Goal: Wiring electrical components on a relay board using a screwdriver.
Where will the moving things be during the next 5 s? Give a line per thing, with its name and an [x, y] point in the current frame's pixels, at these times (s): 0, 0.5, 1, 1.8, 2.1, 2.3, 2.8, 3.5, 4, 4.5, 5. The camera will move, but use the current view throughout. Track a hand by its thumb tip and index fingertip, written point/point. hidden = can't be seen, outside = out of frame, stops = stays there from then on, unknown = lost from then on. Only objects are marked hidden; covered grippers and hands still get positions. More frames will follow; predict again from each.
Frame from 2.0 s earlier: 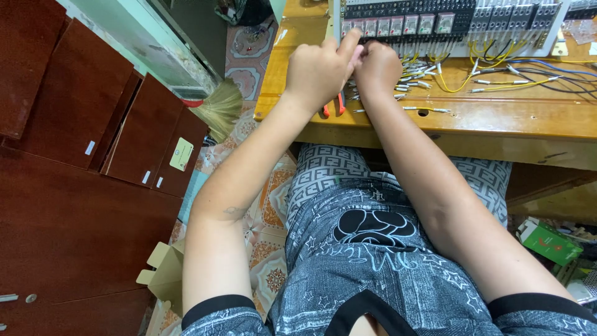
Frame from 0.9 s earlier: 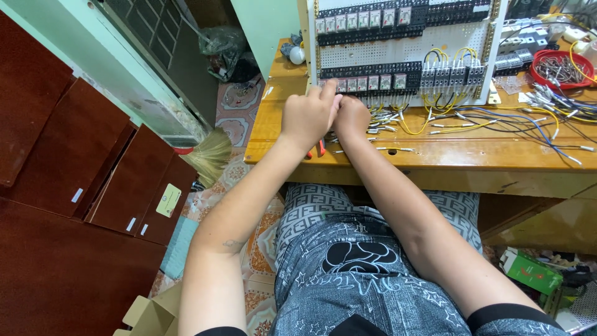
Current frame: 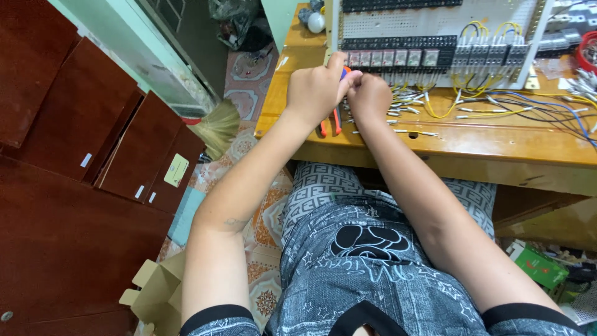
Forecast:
left hand: [359, 76]/[339, 56] [359, 73]/[337, 61] [357, 71]/[341, 63] [360, 69]/[343, 62] [359, 69]/[344, 62] [360, 69]/[344, 62] [360, 70]/[343, 64] [346, 72]/[343, 52] [353, 80]/[365, 49] [357, 71]/[352, 40] [355, 70]/[345, 68]

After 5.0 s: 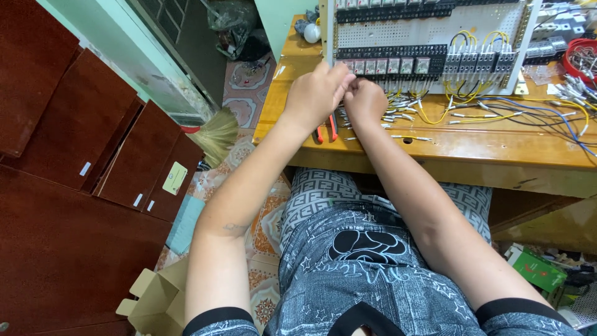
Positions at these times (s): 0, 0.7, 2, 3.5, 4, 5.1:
orange and blue screwdriver: [342, 79] [341, 79] [328, 84] [286, 76] [285, 76] [267, 104]
short yellow wire with white ferrules: hidden hidden hidden [371, 140] [366, 139] [398, 117]
left hand: [351, 79]/[341, 77] [353, 96]/[365, 80] [319, 89]/[327, 80] [274, 90]/[271, 80] [274, 91]/[271, 81] [250, 102]/[245, 92]
right hand: [351, 87]/[350, 98] [352, 92]/[352, 95] [346, 91]/[348, 93] [381, 90]/[381, 92] [372, 131]/[372, 133] [403, 120]/[400, 123]

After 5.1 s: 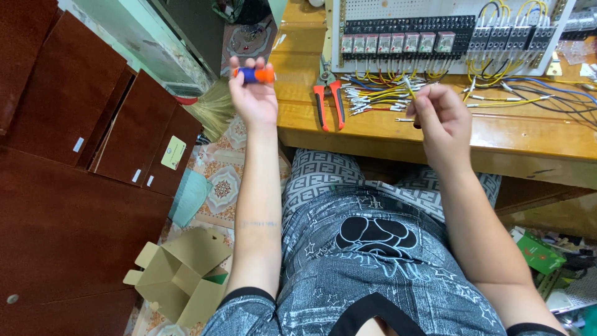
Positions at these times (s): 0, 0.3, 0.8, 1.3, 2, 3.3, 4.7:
orange and blue screwdriver: [265, 76] [332, 133] [335, 140] [337, 144] [356, 154] [341, 57] [355, 55]
short yellow wire with white ferrules: [413, 95] [365, 128] [358, 144] [366, 143] [371, 154] [355, 75] hidden
left hand: [245, 73]/[239, 61] [352, 134]/[354, 117] [350, 134]/[355, 139] [354, 136]/[349, 143] [366, 152]/[360, 153] [335, 67]/[331, 50] [351, 73]/[355, 45]
right hand: [419, 100]/[414, 102] [383, 131]/[380, 127] [365, 141]/[366, 133] [373, 140]/[375, 132] [371, 145]/[370, 138] [359, 67]/[361, 69] [357, 71]/[357, 69]

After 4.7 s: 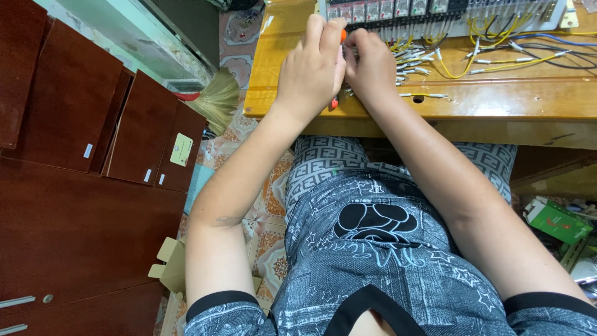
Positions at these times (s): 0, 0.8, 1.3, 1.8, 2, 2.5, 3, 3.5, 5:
left hand: [340, 55]/[341, 25] [334, 51]/[338, 27] [332, 46]/[337, 39] [342, 45]/[332, 34] [334, 61]/[351, 44] [342, 42]/[331, 32] [336, 51]/[336, 36] [333, 51]/[338, 34] [331, 42]/[325, 40]
right hand: [349, 51]/[349, 48] [351, 48]/[352, 46] [356, 64]/[347, 44] [351, 69]/[345, 50] [343, 70]/[343, 53] [348, 69]/[343, 53] [346, 68]/[343, 52] [349, 72]/[345, 54] [351, 71]/[346, 58]

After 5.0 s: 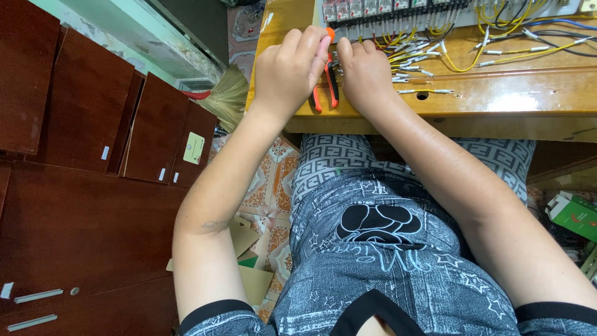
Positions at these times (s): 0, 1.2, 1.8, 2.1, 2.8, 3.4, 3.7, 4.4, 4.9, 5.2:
left hand: [326, 41]/[320, 38] [323, 64]/[338, 32] [337, 54]/[341, 28] [328, 55]/[339, 15] [333, 40]/[321, 36] [343, 46]/[338, 19] [335, 46]/[326, 10] [338, 35]/[327, 1] [342, 34]/outside [335, 45]/outside
right hand: [354, 67]/[347, 53] [351, 66]/[345, 50] [348, 66]/[345, 45] [348, 65]/[346, 53] [356, 67]/[349, 55] [355, 71]/[351, 57] [359, 53]/[357, 51] [362, 43]/[354, 42] [354, 38]/[355, 42] [355, 38]/[353, 37]

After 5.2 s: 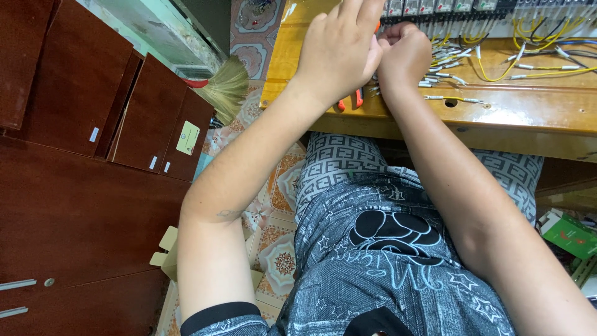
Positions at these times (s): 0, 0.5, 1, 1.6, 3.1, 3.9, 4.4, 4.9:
left hand: [371, 42]/outside [386, 24]/outside [392, 24]/outside [386, 39]/outside [382, 19]/outside [377, 22]/outside [384, 25]/outside [390, 12]/outside
right hand: [384, 38]/[382, 37] [380, 25]/[383, 42] [384, 28]/[383, 43] [384, 33]/[385, 32] [377, 25]/[383, 37] [379, 39]/[383, 37] [383, 28]/[385, 38] [384, 21]/[384, 38]

